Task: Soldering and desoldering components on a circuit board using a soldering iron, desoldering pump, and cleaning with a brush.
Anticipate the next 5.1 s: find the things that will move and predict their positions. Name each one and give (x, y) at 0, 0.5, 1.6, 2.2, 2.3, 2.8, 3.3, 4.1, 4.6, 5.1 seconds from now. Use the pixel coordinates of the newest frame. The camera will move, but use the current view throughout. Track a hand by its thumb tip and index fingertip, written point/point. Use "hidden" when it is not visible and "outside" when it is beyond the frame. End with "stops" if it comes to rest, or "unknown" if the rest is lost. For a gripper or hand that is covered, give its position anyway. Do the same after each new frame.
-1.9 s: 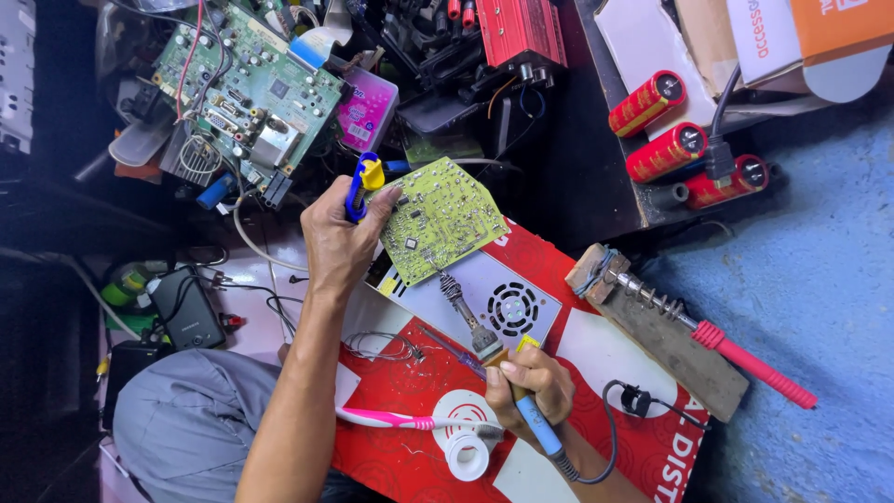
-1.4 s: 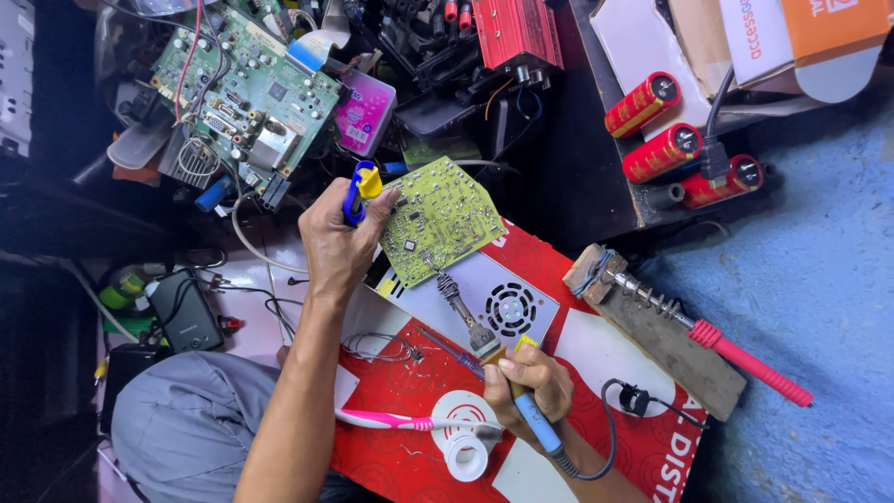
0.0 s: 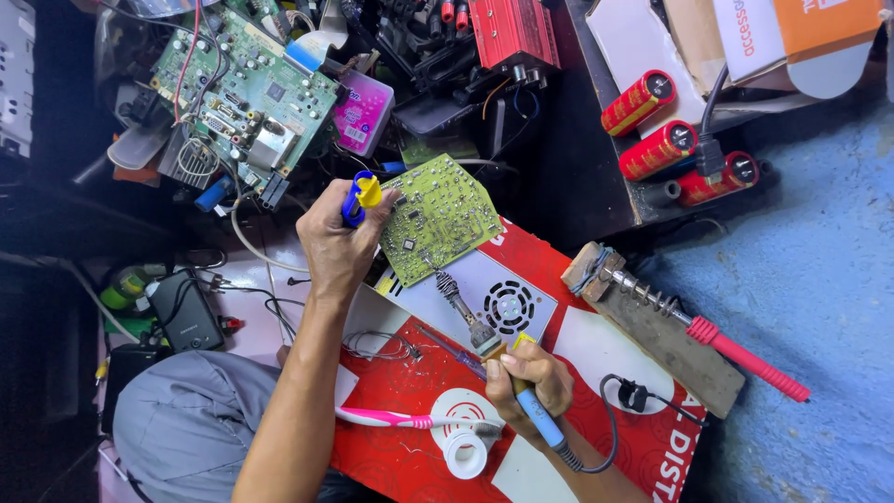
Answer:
small green and tan circuit board: (436, 218) (436, 218) (436, 219) (436, 216) (436, 218) (433, 218) (437, 241) (431, 265) (428, 268) (424, 270)
blue-handled soldering iron: (504, 367) (504, 369) (507, 369) (507, 367) (506, 367) (517, 361) (544, 327) (536, 238) (520, 233) (522, 235)
blue and yellow desoldering pump: (359, 198) (360, 198) (361, 193) (360, 195) (360, 195) (355, 188) (376, 231) (360, 238) (367, 260) (397, 369)
left hand: (395, 191)/(379, 199) (393, 193)/(379, 200) (392, 189)/(378, 200) (392, 191)/(378, 202) (393, 191)/(381, 198) (388, 187)/(365, 215) (407, 237)/(390, 218) (396, 252)/(367, 248) (395, 272)/(357, 241) (438, 412)/(423, 377)
right hand: (496, 359)/(508, 370) (497, 361)/(509, 372) (499, 363)/(510, 371) (498, 362)/(509, 370) (497, 360)/(511, 370) (510, 380)/(518, 361) (543, 344)/(541, 326) (502, 251)/(508, 242) (472, 252)/(496, 244) (477, 257)/(500, 244)

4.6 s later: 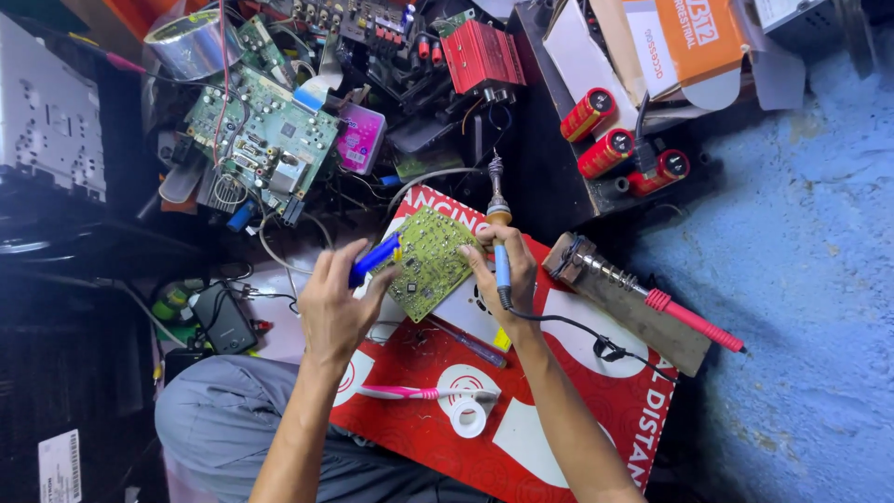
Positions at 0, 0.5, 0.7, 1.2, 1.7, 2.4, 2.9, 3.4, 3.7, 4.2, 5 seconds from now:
blue and yellow desoldering pump: (374, 258) (409, 347) (418, 352) stops
pink and white toothbrush: (425, 393) (425, 393) (430, 394) (418, 367) (382, 347) (376, 344) (384, 342) (378, 326) (374, 323) (357, 326) (371, 314)
left hand: (397, 266)/(365, 243) (441, 378)/(427, 351) (438, 413)/(426, 393) (406, 374)/(411, 364) (376, 365)/(379, 351) (370, 357)/(375, 347) (380, 354)/(383, 349) (373, 335)/(379, 335) (367, 331)/(373, 330) (347, 328)/(357, 334) (360, 322)/(351, 341)

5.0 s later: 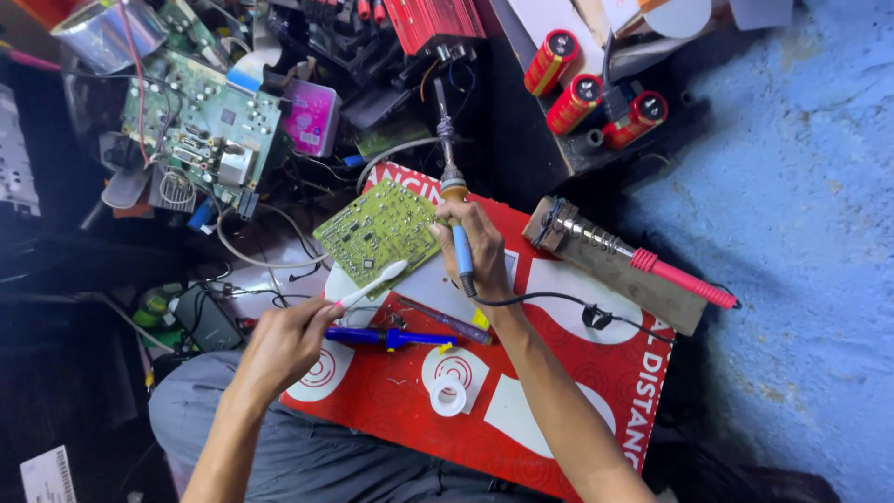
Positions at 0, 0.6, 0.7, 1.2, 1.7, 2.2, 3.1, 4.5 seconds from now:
small green and tan circuit board: (379, 238) (380, 238) (378, 236) (381, 237) (400, 257) (406, 279) (399, 263) (402, 266)
blue-handled soldering iron: (455, 200) (455, 199) (455, 198) (458, 199) (469, 201) (465, 201) (453, 206) (447, 218)
pink and white toothbrush: (342, 303) (345, 357) (367, 366) (400, 387) stops
left hand: (332, 312)/(326, 333) (341, 363)/(343, 363) (360, 371)/(365, 360) (365, 277)/(313, 241) (364, 287)/(346, 280) (374, 310)/(381, 305) (369, 313)/(376, 298) (368, 312)/(363, 303)
right hand: (435, 225)/(440, 214) (435, 225)/(441, 214) (434, 225)/(440, 215) (433, 224)/(438, 214) (439, 228)/(451, 216) (438, 241)/(452, 214) (415, 254)/(437, 223) (410, 264)/(424, 233)

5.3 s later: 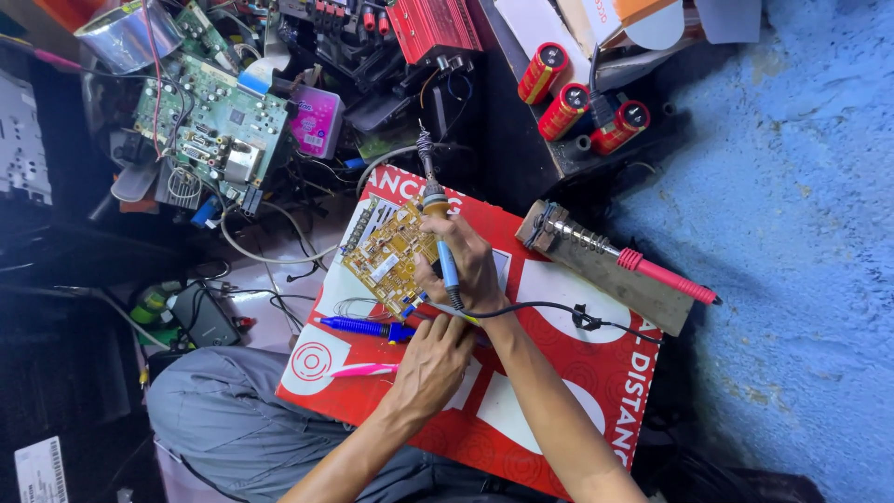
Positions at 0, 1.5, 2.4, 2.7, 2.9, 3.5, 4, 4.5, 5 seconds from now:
translucent purple screwdriver: (436, 316) (323, 276) (322, 287) (312, 292) (308, 292) (319, 289) (322, 284) (319, 275) (320, 275)
left hand: (457, 343)/(464, 342) (312, 284)/(298, 289) (306, 291)/(302, 306) (306, 292)/(294, 303) (300, 293)/(289, 300) (321, 295)/(304, 292) (309, 297)/(314, 289) (295, 286)/(305, 279) (296, 287)/(307, 280)
right hand: (418, 254)/(425, 229) (394, 269)/(412, 241) stops

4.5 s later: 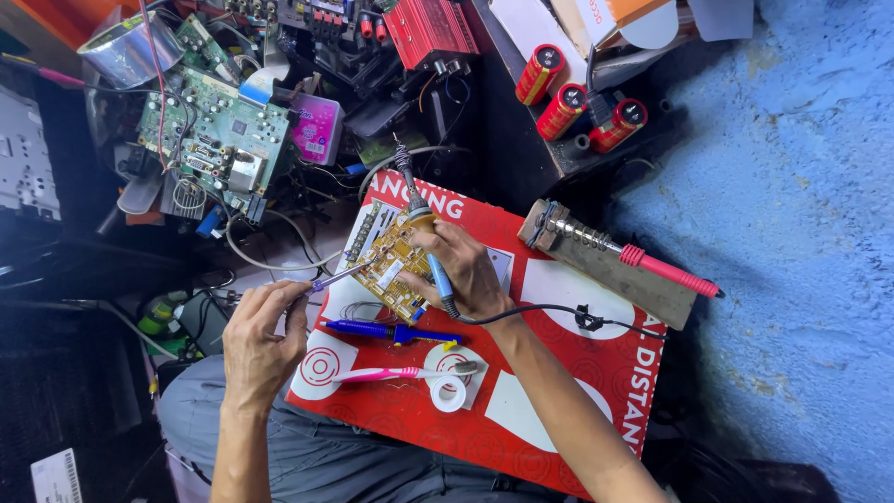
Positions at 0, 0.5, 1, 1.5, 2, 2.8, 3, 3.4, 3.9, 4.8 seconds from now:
translucent purple screwdriver: (324, 284) (325, 284) (324, 284) (323, 284) (316, 283) (352, 263) (322, 275) (321, 283) (321, 286) (325, 292)
left hand: (300, 295)/(310, 287) (301, 296)/(312, 288) (302, 296)/(312, 289) (297, 296)/(309, 287) (302, 297)/(309, 282) (375, 259)/(354, 265) (322, 285)/(311, 281) (319, 290)/(309, 278) (322, 290)/(312, 280) (324, 294)/(313, 292)

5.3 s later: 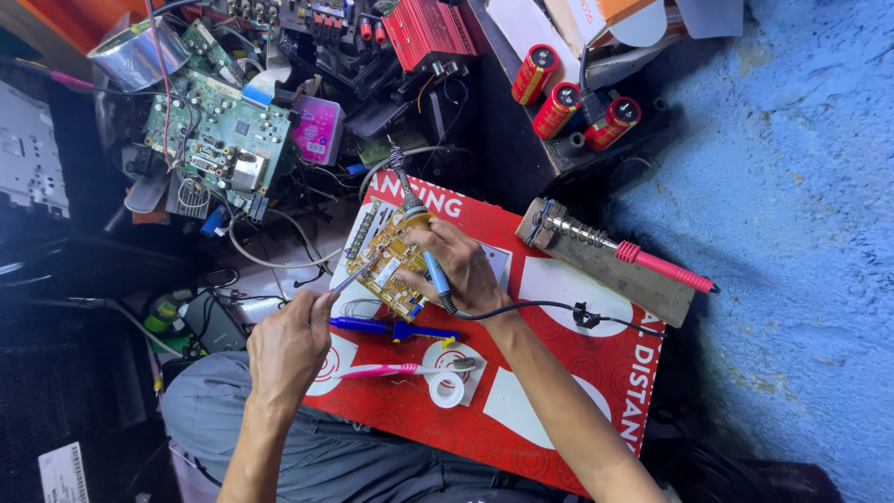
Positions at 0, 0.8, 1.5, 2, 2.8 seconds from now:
left hand: (331, 294)/(321, 309) (358, 317)/(357, 274) (360, 312)/(354, 278) (357, 324)/(350, 272) (359, 323)/(349, 277)

